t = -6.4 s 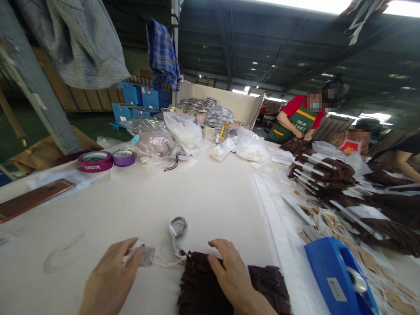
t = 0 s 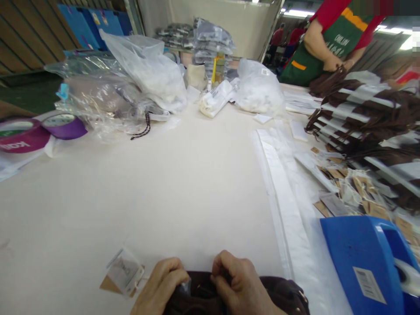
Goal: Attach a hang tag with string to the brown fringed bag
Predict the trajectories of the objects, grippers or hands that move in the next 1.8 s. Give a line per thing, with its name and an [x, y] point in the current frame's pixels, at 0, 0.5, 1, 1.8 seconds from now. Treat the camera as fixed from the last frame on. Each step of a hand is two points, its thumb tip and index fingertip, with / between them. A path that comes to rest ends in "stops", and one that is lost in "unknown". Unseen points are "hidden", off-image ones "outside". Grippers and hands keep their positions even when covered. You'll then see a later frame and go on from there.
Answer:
brown fringed bag: [230, 297] [232, 299] [232, 310] outside
right hand: [219, 280]/[215, 282] [218, 278]/[213, 281] [216, 277]/[213, 277] outside

